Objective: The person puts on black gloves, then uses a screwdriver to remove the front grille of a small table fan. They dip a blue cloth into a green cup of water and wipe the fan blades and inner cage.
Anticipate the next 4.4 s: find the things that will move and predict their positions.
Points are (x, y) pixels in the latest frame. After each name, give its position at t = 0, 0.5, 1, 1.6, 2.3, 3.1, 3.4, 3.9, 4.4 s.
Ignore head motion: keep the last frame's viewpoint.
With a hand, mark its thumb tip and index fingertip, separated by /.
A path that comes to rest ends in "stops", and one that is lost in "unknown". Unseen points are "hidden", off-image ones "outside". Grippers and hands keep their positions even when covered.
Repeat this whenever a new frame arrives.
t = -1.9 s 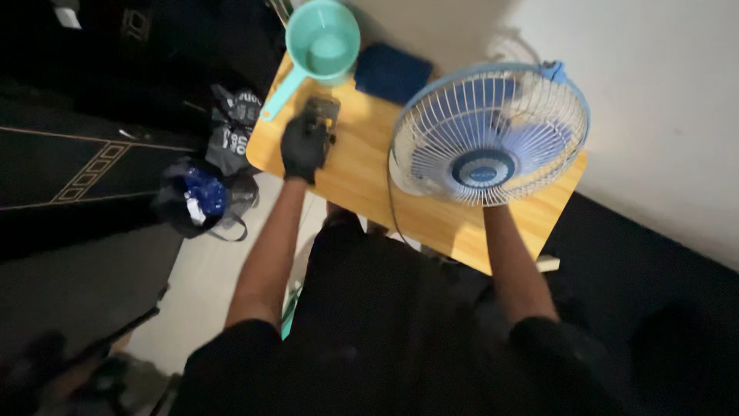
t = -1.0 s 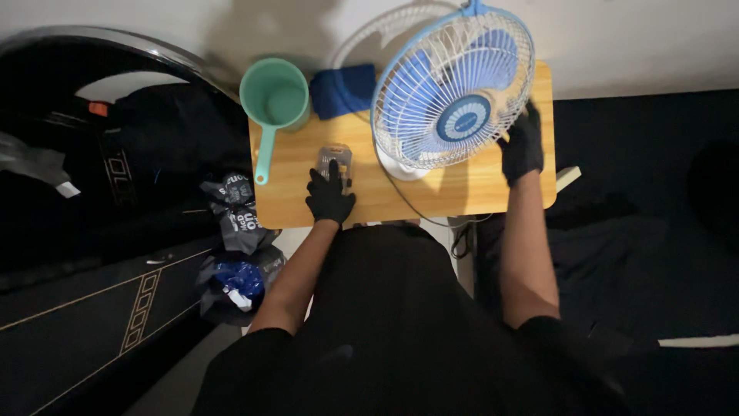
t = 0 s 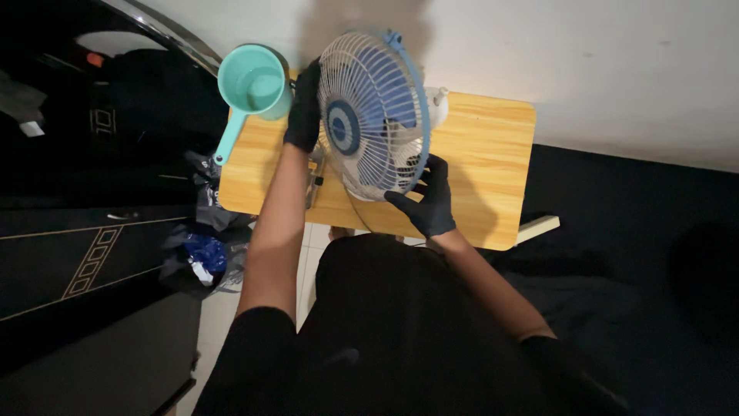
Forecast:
white wire front grille: (356, 120) (364, 118) (351, 135) stops
screwdriver bit case with clear lid: (315, 179) (315, 179) (315, 179) (319, 174) (334, 195) stops
left hand: (314, 79)/(319, 59) (335, 68)/(338, 54) (304, 139)/(299, 135) (339, 187)/(308, 166) (322, 193)/(301, 177) (305, 214)/(293, 193) (314, 224)/(300, 198) (316, 227)/(302, 203) (311, 232)/(300, 209)
right hand: (388, 194)/(419, 156) (392, 197)/(419, 163) (417, 201)/(428, 165) (353, 216)/(355, 205) (327, 199)/(330, 188) (321, 221)/(322, 192) (327, 226)/(326, 201) (323, 229)/(320, 190) (321, 211)/(318, 192)

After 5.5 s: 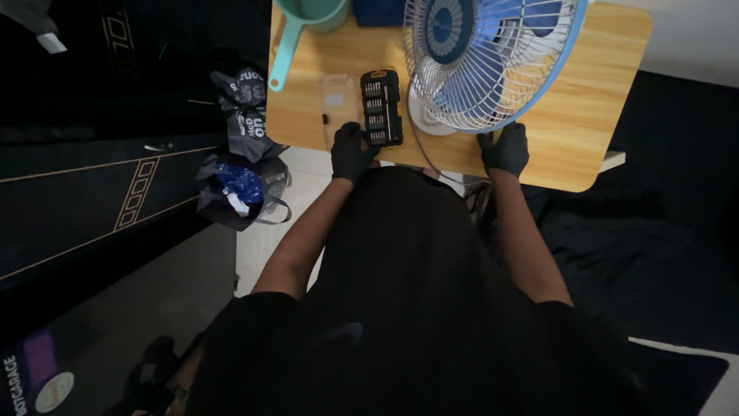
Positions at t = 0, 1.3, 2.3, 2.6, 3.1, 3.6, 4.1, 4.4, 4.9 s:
screwdriver bit case with clear lid: (381, 109) (385, 114) (387, 105) (387, 103) (387, 101) (357, 97) (322, 84) (323, 89) (342, 72)
yellow and black screwdriver: (497, 135) (479, 134) stops
small metal screwdriver bit: hidden hidden hidden hidden hidden (385, 135) (381, 150) (393, 147) (405, 145)
left hand: (377, 149)/(366, 137) (379, 154)/(365, 140) (378, 146)/(375, 140) (380, 144)/(376, 142) (378, 143)/(374, 143) (347, 128)/(340, 126) (302, 110)/(304, 100) (309, 113)/(303, 97) (406, 158)/(409, 143)
right hand: (480, 133)/(503, 122) (392, 140)/(389, 132) (381, 138)/(379, 137) (378, 142)/(377, 141) (379, 137)/(379, 133) (391, 132)/(392, 132) (387, 147)/(388, 148) (399, 147)/(400, 146) (407, 157)/(410, 151)

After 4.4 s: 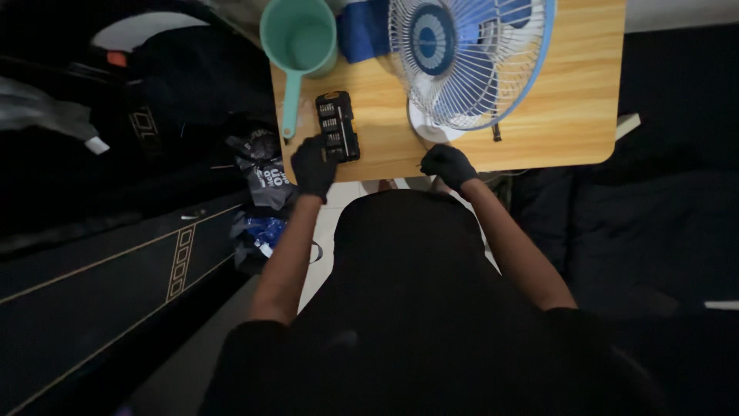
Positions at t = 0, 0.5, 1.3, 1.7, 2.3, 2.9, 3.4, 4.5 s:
screwdriver bit case with clear lid: (337, 126) (359, 102) stops
yellow and black screwdriver: (497, 129) (497, 129) (597, 89) outside outside outside outside outside
small metal screwdriver bit: (419, 165) (433, 161) (560, 92) (692, 20) outside outside outside outside
left hand: (335, 151)/(326, 138) (438, 173)/(437, 159) (526, 152)/(534, 142) (677, 25)/(688, 10) outside outside outside outside
right hand: (425, 164)/(426, 163) (436, 173)/(438, 166) (559, 105)/(561, 88) (711, 66)/(680, 50) outside outside outside outside

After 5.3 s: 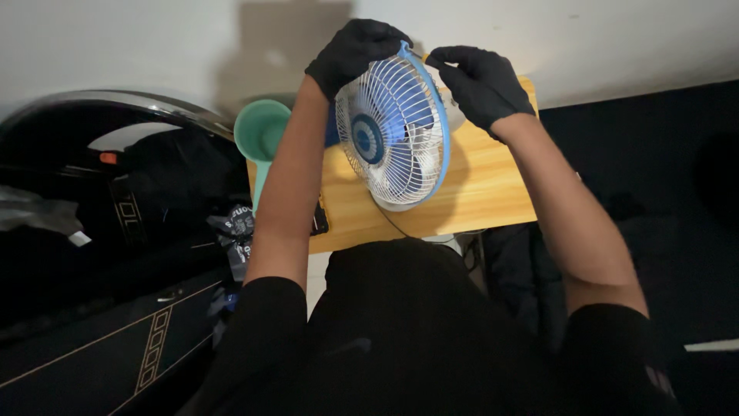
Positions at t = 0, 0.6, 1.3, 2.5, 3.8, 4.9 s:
left hand: (396, 52)/(403, 49) (402, 58)/(408, 47) (405, 44)/(411, 42) (402, 48)/(405, 40) (383, 18)/(396, 35) (379, 22)/(390, 37)
right hand: (441, 70)/(436, 58) (442, 89)/(431, 59) (450, 57)/(459, 36) (448, 64)/(485, 17) (452, 61)/(472, 26) (446, 65)/(473, 19)

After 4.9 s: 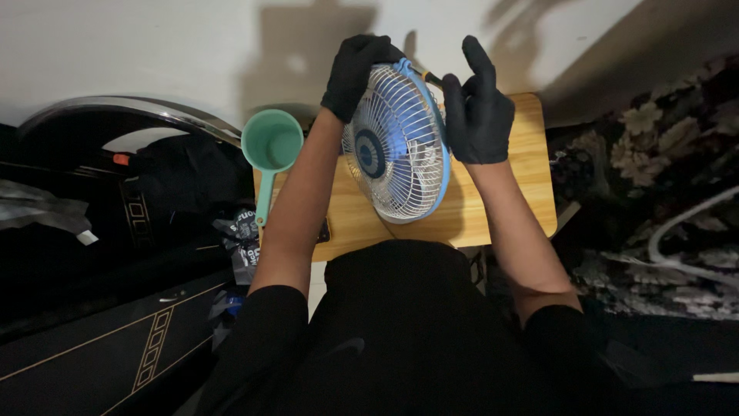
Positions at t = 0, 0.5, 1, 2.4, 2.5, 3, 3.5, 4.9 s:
yellow and black screwdriver: (432, 79) (434, 80) (441, 87) (439, 80) (431, 75) (433, 74) (512, 106) (423, 222)
left hand: (385, 40)/(395, 54) (385, 43)/(396, 57) (381, 40)/(395, 56) (386, 44)/(397, 59) (386, 46)/(398, 61) (397, 61)/(404, 59) (400, 66)/(403, 65) (303, 158)/(313, 160)
right hand: (447, 84)/(474, 42) (446, 87)/(464, 54) (428, 99)/(463, 53) (429, 96)/(468, 44) (442, 83)/(463, 39) (441, 95)/(448, 64) (521, 117)/(519, 108) (435, 231)/(430, 231)

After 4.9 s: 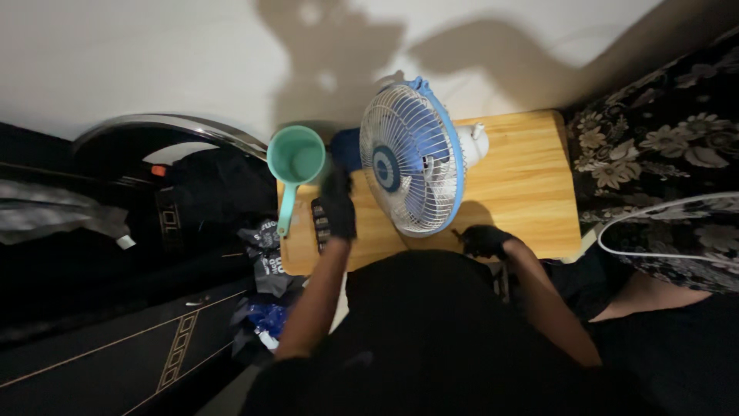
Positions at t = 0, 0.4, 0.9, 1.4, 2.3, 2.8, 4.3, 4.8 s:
white wire front grille: (400, 162) (400, 162) (400, 162) (400, 162) (412, 151) (416, 160) (376, 197) (376, 205)
blue plastic grille ring: (456, 148) (456, 148) (456, 148) (456, 148) (467, 116) (466, 119) (369, 235) (332, 263)
yellow and black screwdriver: (461, 237) (399, 242) (356, 222) (380, 215) stops
left hand: (339, 172)/(348, 174) (401, 234)/(403, 232) (360, 228)/(358, 228) (336, 141)/(334, 134) (372, 90)/(377, 92) (371, 104)/(380, 104) (332, 171)/(346, 167) (327, 177)/(331, 167)
right hand: (466, 245)/(461, 245) (400, 240)/(400, 232) (411, 258)/(414, 257) (492, 184)/(499, 153) (452, 139)/(468, 101) (461, 143)/(468, 109) (399, 243)/(396, 224) (392, 249)/(394, 237)

